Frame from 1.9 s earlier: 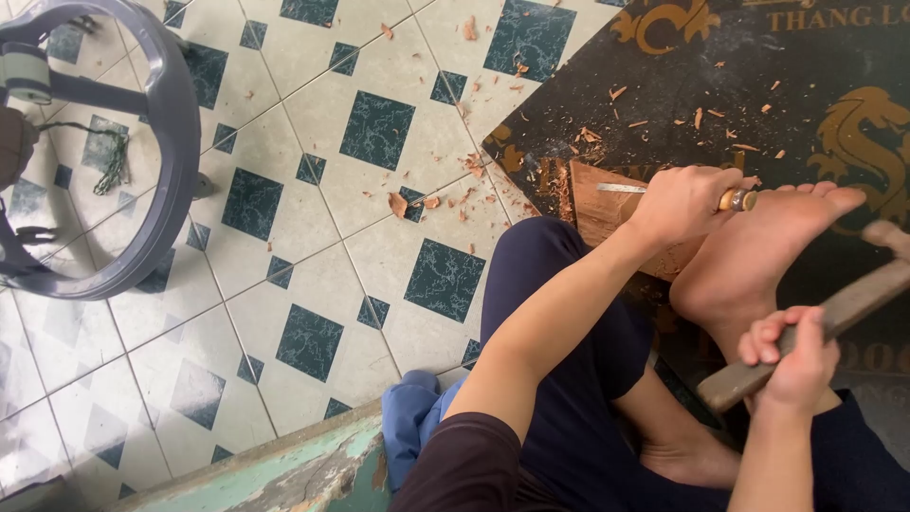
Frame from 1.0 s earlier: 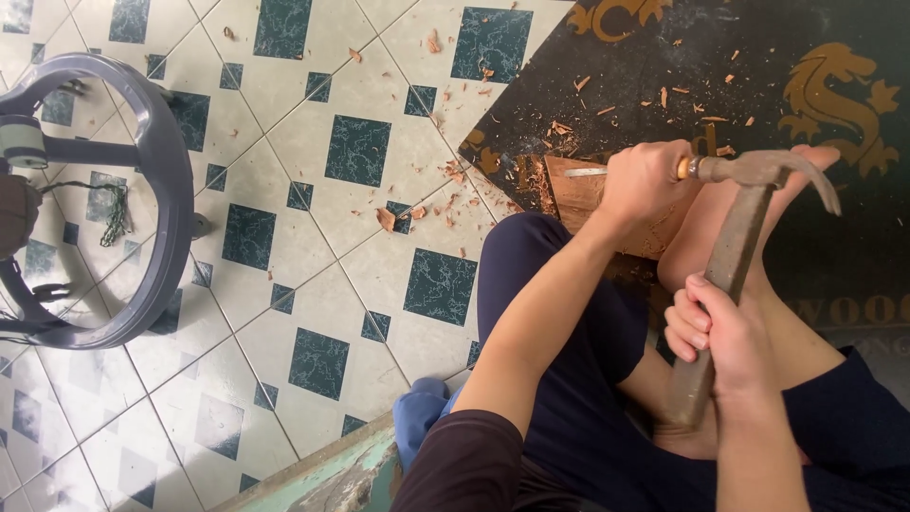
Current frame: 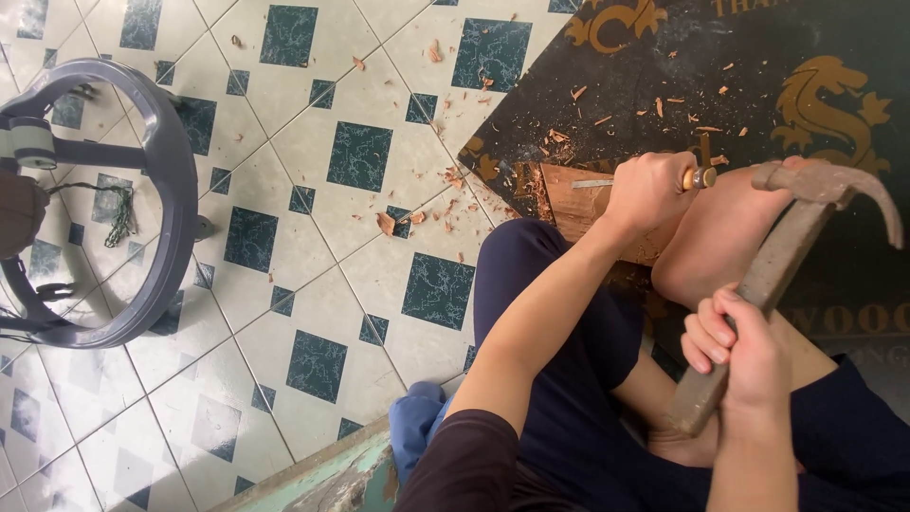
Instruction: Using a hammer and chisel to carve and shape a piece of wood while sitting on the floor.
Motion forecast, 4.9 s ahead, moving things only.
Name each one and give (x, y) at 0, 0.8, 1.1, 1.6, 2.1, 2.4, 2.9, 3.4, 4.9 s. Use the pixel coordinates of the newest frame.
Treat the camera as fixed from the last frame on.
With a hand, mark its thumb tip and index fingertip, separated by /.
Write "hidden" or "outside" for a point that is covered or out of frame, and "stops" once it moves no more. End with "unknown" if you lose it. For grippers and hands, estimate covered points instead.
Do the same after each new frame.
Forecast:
claw hammer with wooden handle: (775, 266) (725, 250) (733, 244) (734, 265) (726, 252) (723, 252) (760, 252) (800, 265) (767, 280)
wood chisel with orange handle: (646, 181) (622, 179) (618, 174) (629, 176) (632, 182) (627, 186) (630, 182) (627, 180) (635, 187)
left hand: (693, 178)/(675, 186) (668, 182)/(657, 187) (656, 177)/(658, 175) (669, 175)/(661, 178) (678, 184)/(672, 187) (671, 188)/(660, 194) (663, 183)/(659, 189) (659, 183)/(654, 188) (678, 189)/(661, 196)
right hand: (717, 294)/(729, 311) (684, 274)/(704, 310) (691, 276)/(714, 307) (684, 298)/(695, 315) (681, 284)/(687, 294) (680, 286)/(689, 302) (709, 283)/(736, 322) (734, 289)/(753, 314) (701, 310)/(716, 332)

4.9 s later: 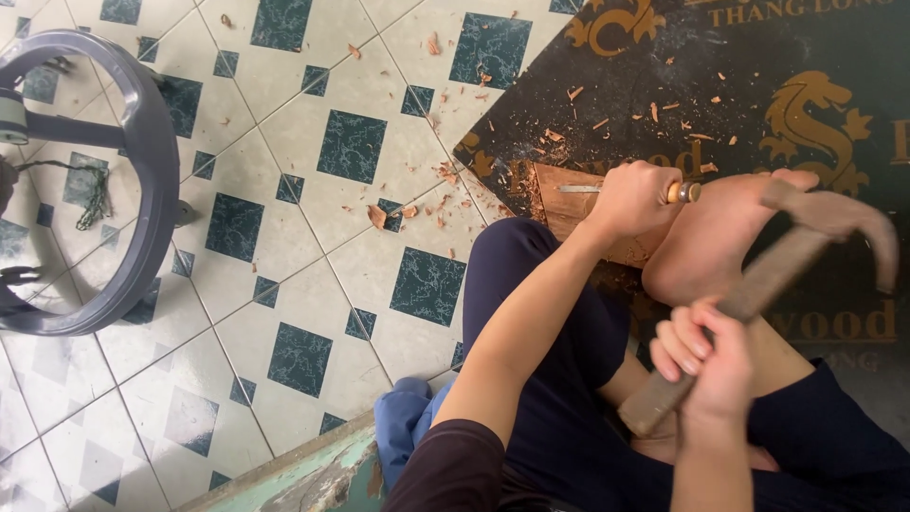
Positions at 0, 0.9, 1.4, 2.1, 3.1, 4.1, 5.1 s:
claw hammer with wooden handle: (759, 284) (714, 272) (745, 251) (709, 248) (775, 261) (751, 246) (779, 235)
wood chisel with orange handle: (630, 191) (616, 188) (616, 177) (595, 177) (618, 179) (616, 172) (615, 167)
left hand: (672, 194)/(655, 200) (653, 201)/(649, 201) (652, 181)/(644, 185) (628, 184)/(624, 183) (654, 181)/(646, 189) (663, 167)/(645, 181) (659, 160)/(643, 173)
right hand: (695, 313)/(709, 334) (676, 296)/(689, 313) (701, 271)/(720, 298) (676, 267)/(697, 292) (724, 286)/(740, 313) (702, 269)/(723, 293) (733, 260)/(753, 289)

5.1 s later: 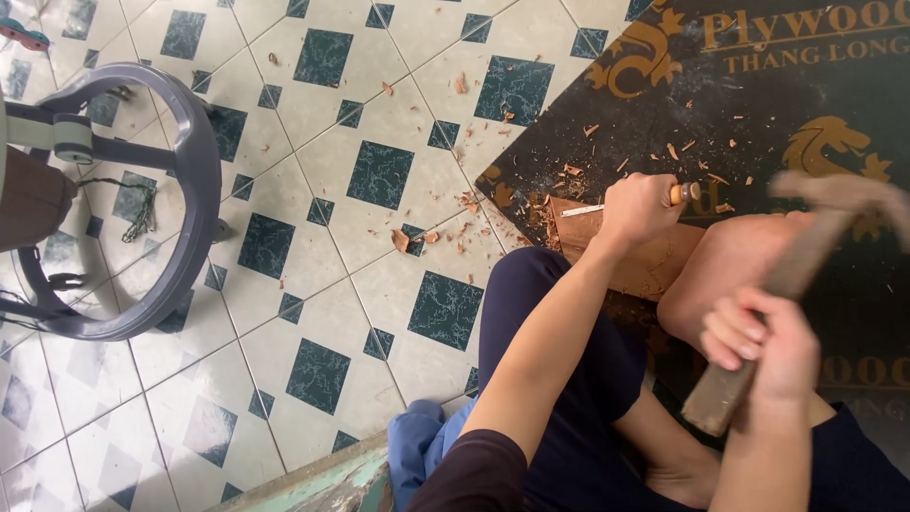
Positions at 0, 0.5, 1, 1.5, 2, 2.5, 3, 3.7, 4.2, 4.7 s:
claw hammer with wooden handle: (791, 276) (752, 276) (826, 278) (800, 276) (840, 285) (885, 308) (841, 295) (770, 293) (789, 287) (738, 297)
wood chisel with orange handle: (633, 202) (632, 202) (631, 201) (616, 201) (636, 207) (632, 208) (624, 206) (644, 212) (645, 216) (652, 219)
left hand: (675, 198)/(660, 209) (675, 198)/(659, 207) (672, 197)/(658, 206) (659, 196)/(645, 208) (668, 214)/(663, 217) (663, 216)/(660, 218) (658, 211)/(649, 215) (683, 222)/(672, 222) (696, 224)/(674, 227) (698, 229)/(681, 233)
right hand: (746, 298)/(766, 327) (717, 298)/(743, 329) (783, 303)/(790, 321) (749, 309)/(765, 330) (777, 317)/(778, 331) (803, 332)/(817, 348) (769, 315)/(780, 328) (718, 319)/(732, 334) (732, 320)/(739, 338) (687, 321)/(704, 337)

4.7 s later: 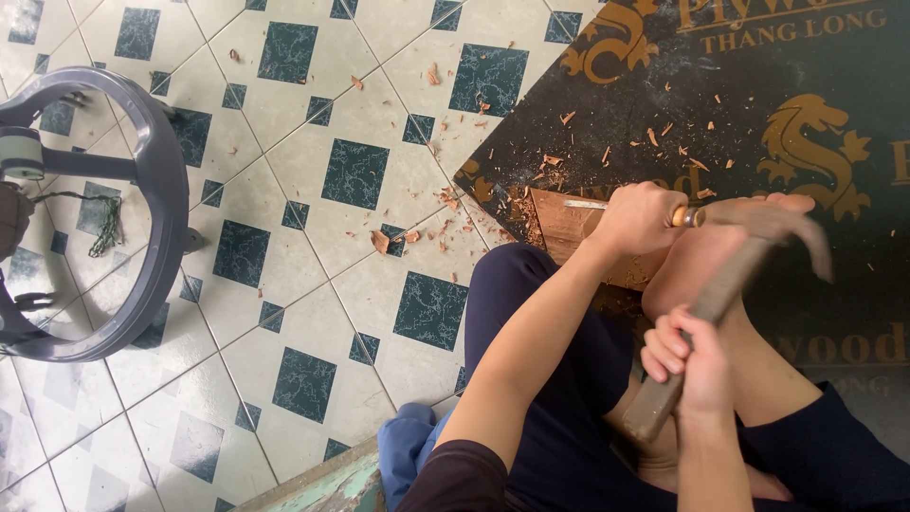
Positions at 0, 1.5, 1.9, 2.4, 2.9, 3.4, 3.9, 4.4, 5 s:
claw hammer with wooden handle: (721, 292) (799, 292) (743, 283) (771, 269) (797, 283) (821, 340) (799, 313) (756, 284) (743, 266)
wood chisel with orange handle: (633, 210) (622, 203) (622, 196) (608, 195) (606, 200) (634, 218) (637, 207) (636, 192) (635, 190)
left hand: (679, 219)/(662, 224) (655, 216)/(649, 216) (664, 197)/(648, 206) (653, 193)/(637, 205) (645, 208)/(637, 212) (675, 229)/(656, 235) (693, 216)/(671, 219) (679, 192)/(665, 204) (676, 193)/(665, 198)
right hand: (670, 318)/(687, 334) (736, 331)/(743, 340) (689, 316)/(715, 341) (720, 303)/(733, 317) (736, 324)/(747, 344) (754, 366)/(754, 390) (738, 340)/(745, 367) (709, 313)/(716, 323) (704, 283)/(729, 317)

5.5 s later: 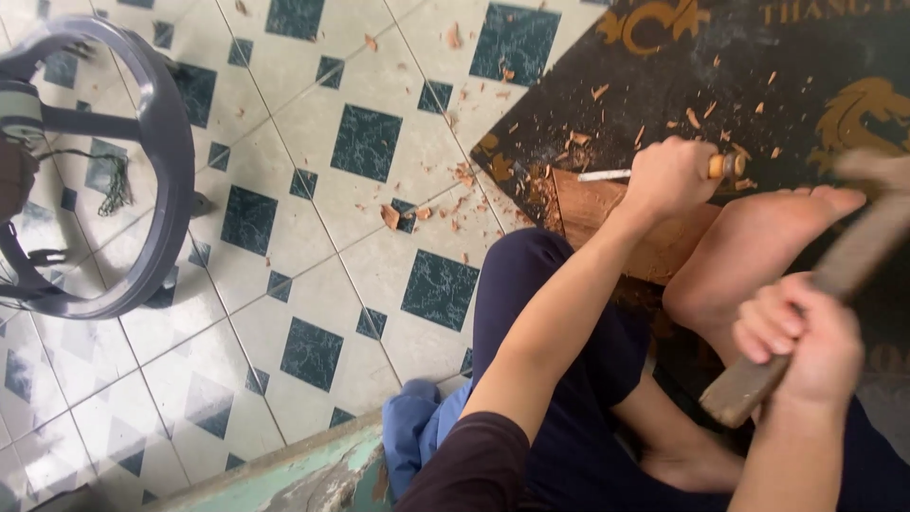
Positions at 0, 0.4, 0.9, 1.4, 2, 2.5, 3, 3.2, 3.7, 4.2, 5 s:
claw hammer with wooden handle: (842, 270) (857, 283) (768, 251) (815, 257) (854, 282) (849, 272) (757, 277) (890, 334) (759, 287) (773, 299) (807, 307)
wood chisel with orange handle: (661, 171) (657, 167) (656, 166) (640, 165) (662, 174) (663, 182) (657, 185) (657, 181) (653, 186) (650, 190) (643, 189)
left hand: (711, 170)/(695, 179) (702, 168)/(689, 177) (695, 173)/(690, 176) (681, 168)/(675, 172) (708, 181)/(698, 187) (710, 191)/(694, 198) (702, 190)/(693, 194) (709, 178)/(689, 192) (703, 193)/(685, 198) (696, 195)/(680, 205) (681, 198)/(672, 205)
right hand: (792, 288)/(800, 320) (822, 281)/(828, 306) (729, 265)/(750, 297) (761, 266)/(779, 300) (800, 297)/(812, 330) (782, 301)/(794, 321) (707, 300)/(727, 330) (845, 334)/(850, 373) (709, 309)/(724, 333) (716, 310)/(730, 346) (737, 333)/(752, 351)

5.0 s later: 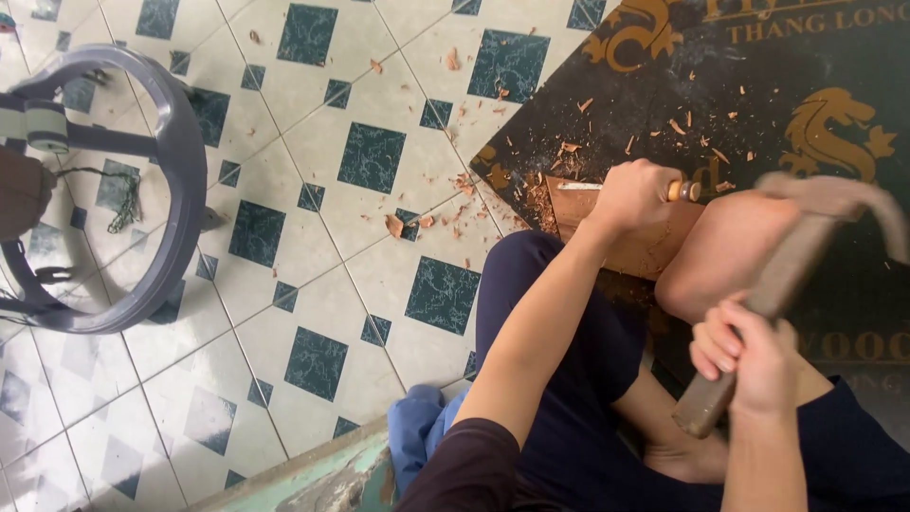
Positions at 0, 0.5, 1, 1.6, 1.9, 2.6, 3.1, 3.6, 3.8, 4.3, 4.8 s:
claw hammer with wooden handle: (781, 277) (751, 268) (816, 275) (814, 254) (753, 248) (741, 245) (837, 279) (789, 298) (808, 286) (733, 276) (830, 290)
wood chisel with orange handle: (630, 189) (617, 182) (645, 185) (643, 173) (635, 181) (621, 176) (656, 195) (650, 189) (650, 190) (640, 190) (636, 186)
left hand: (665, 196)/(658, 202) (656, 188)/(644, 195) (687, 193)/(678, 197) (690, 170)/(671, 183) (678, 179)/(666, 187) (661, 175)/(653, 185) (696, 207)/(682, 211) (692, 194)/(677, 199) (695, 197)/(675, 203) (681, 201)/(671, 205) (673, 192)/(661, 198)
right hand: (721, 307)/(735, 321) (700, 292)/(708, 316) (749, 308)/(769, 335) (768, 284)/(785, 317) (712, 269)/(736, 292) (703, 268)/(727, 293) (781, 307)/(791, 330) (738, 324)/(747, 340) (753, 317)/(758, 330) (693, 291)/(713, 319) (758, 304)/(767, 330)

